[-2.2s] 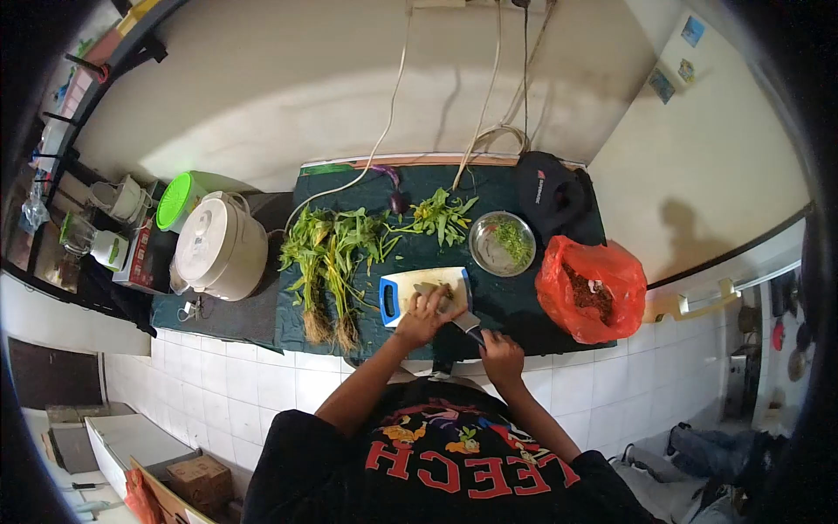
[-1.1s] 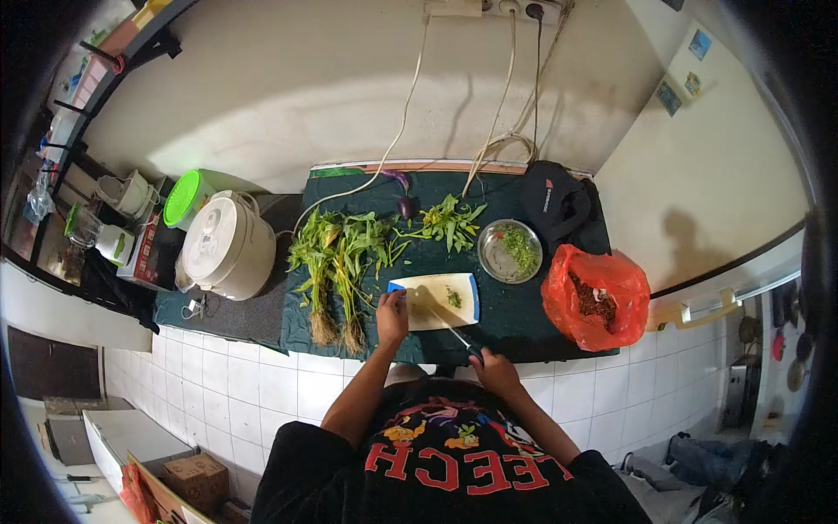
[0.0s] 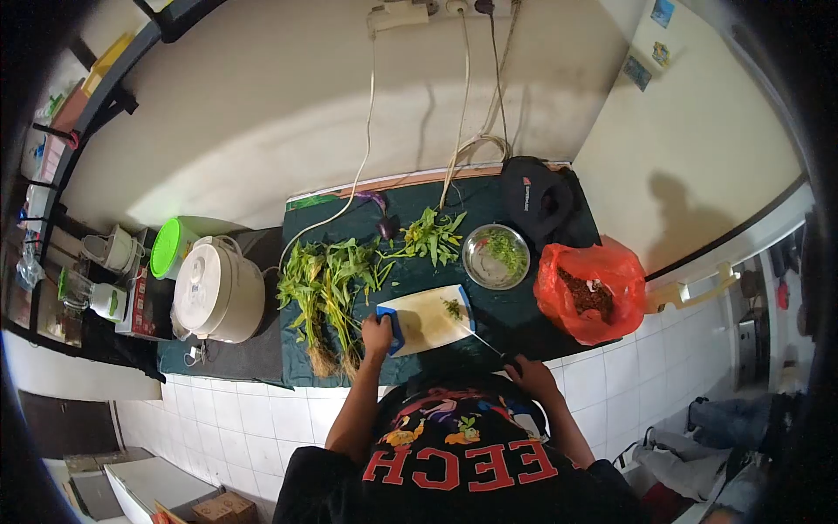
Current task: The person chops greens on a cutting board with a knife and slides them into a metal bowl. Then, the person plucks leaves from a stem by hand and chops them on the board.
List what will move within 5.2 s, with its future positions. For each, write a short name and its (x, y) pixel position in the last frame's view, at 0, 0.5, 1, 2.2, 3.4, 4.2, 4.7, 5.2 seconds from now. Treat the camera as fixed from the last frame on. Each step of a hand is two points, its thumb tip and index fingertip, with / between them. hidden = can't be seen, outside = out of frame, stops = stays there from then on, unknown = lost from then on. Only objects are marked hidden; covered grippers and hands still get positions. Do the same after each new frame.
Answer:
white cutting board with blue handle: (426, 320) (426, 292) (450, 269) (419, 308) stops
kitchen knife with dark handle: (488, 346) (471, 319) (508, 294) (458, 318) hidden (428, 313) stops
small pile of chopped greens: (453, 309) (451, 272) (499, 248) hidden hidden hidden hidden hidden
green leaf: hidden hidden hidden hidden (412, 295) (408, 342) (422, 328) (424, 350)
left hand: (387, 319)/(382, 319) (384, 302)/(388, 302) (415, 278)/(419, 274) (419, 271)/(413, 267) (402, 289)/(403, 281) (413, 346)/(416, 330) (414, 335)/(422, 329) (422, 338)/(432, 336)
right hand: (508, 368)/(517, 363) (489, 348)/(500, 341) (505, 315)/(515, 317) (471, 345)/(479, 331) (422, 303)/(422, 287) (421, 341)/(417, 339) (423, 330)/(425, 325) (435, 347)/(434, 334)

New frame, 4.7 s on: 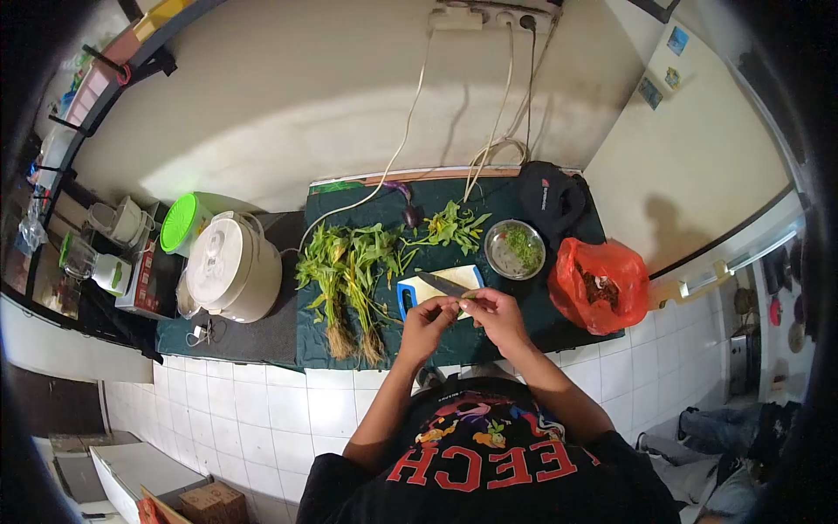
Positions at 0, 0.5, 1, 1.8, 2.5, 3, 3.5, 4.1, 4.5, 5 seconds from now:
green leaf: (461, 301) (462, 322) (452, 319) (453, 325) (455, 316) (451, 316) (453, 316) (446, 309) (448, 301) (445, 302)
left hand: (453, 307)/(459, 303) (458, 312)/(466, 311) (446, 310)/(454, 306) (450, 324)/(452, 310) (449, 325)/(450, 316) (439, 317)/(441, 310) (445, 323)/(449, 311) (440, 311)/(441, 306) (443, 303)/(446, 299) (437, 310)/(440, 306)
right hand: (464, 302)/(463, 299) (475, 318)/(475, 305) (467, 327)/(459, 309) (466, 329)/(460, 322) (462, 322)/(463, 316) (463, 319)/(466, 315) (469, 317)/(465, 315) (451, 314)/(451, 308) (457, 304)/(458, 301) (459, 308)/(459, 306)

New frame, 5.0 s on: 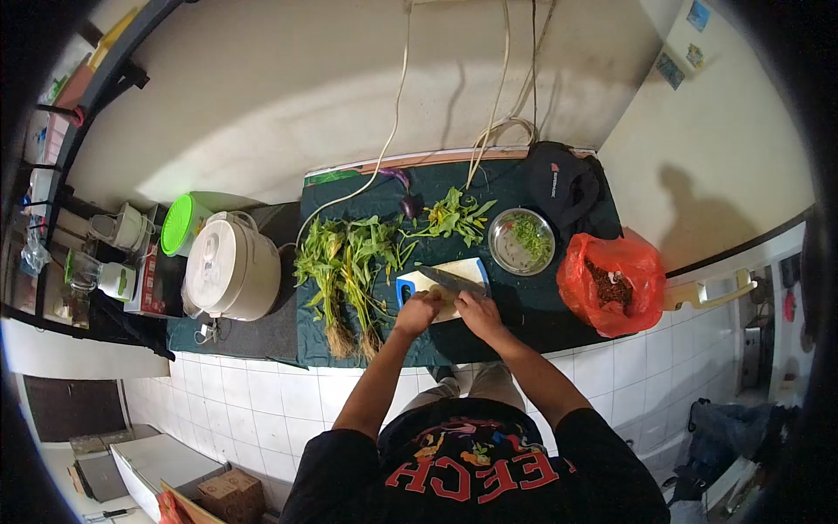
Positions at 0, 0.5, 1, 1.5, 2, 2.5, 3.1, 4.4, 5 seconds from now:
kitchen knife with dark handle: (461, 286) (461, 286) (470, 289) (473, 303) (467, 299) (465, 296) (460, 294) (459, 298) (460, 303)
left hand: (437, 309)/(440, 304) (446, 302)/(445, 300) (446, 315)/(456, 305) (453, 306)/(458, 300) (455, 305)/(458, 301) (453, 303)/(456, 298) (453, 305)/(455, 300) (447, 306)/(450, 302) (445, 309)/(449, 305)
right hand: (460, 307)/(461, 304) (465, 316)/(467, 312) (495, 319)/(499, 303) (478, 332)/(489, 334) (472, 327)/(480, 327) (469, 320)/(480, 318) (463, 329)/(474, 328) (462, 331)/(473, 332) (463, 336)/(473, 337)

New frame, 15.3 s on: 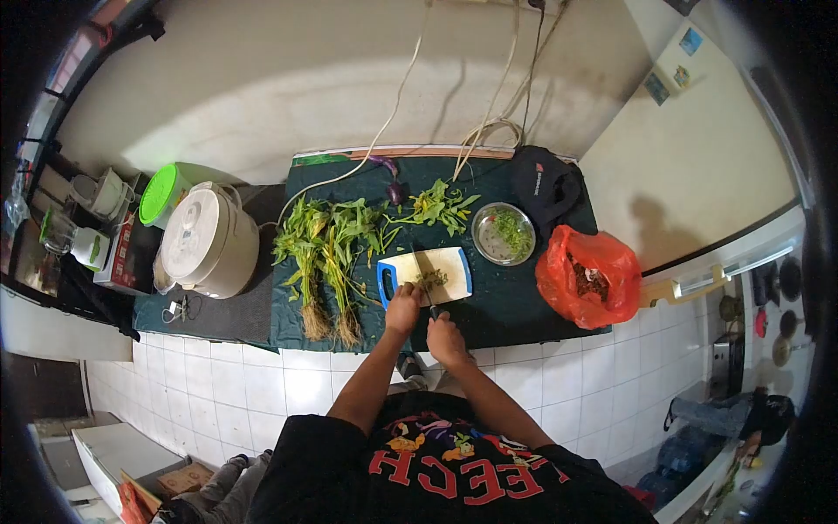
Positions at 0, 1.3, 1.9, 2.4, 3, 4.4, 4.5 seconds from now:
left hand: (418, 298)/(418, 291) (414, 300)/(390, 272) (413, 302)/(384, 270) (414, 301)/(385, 267) (418, 299)/(383, 262) stops

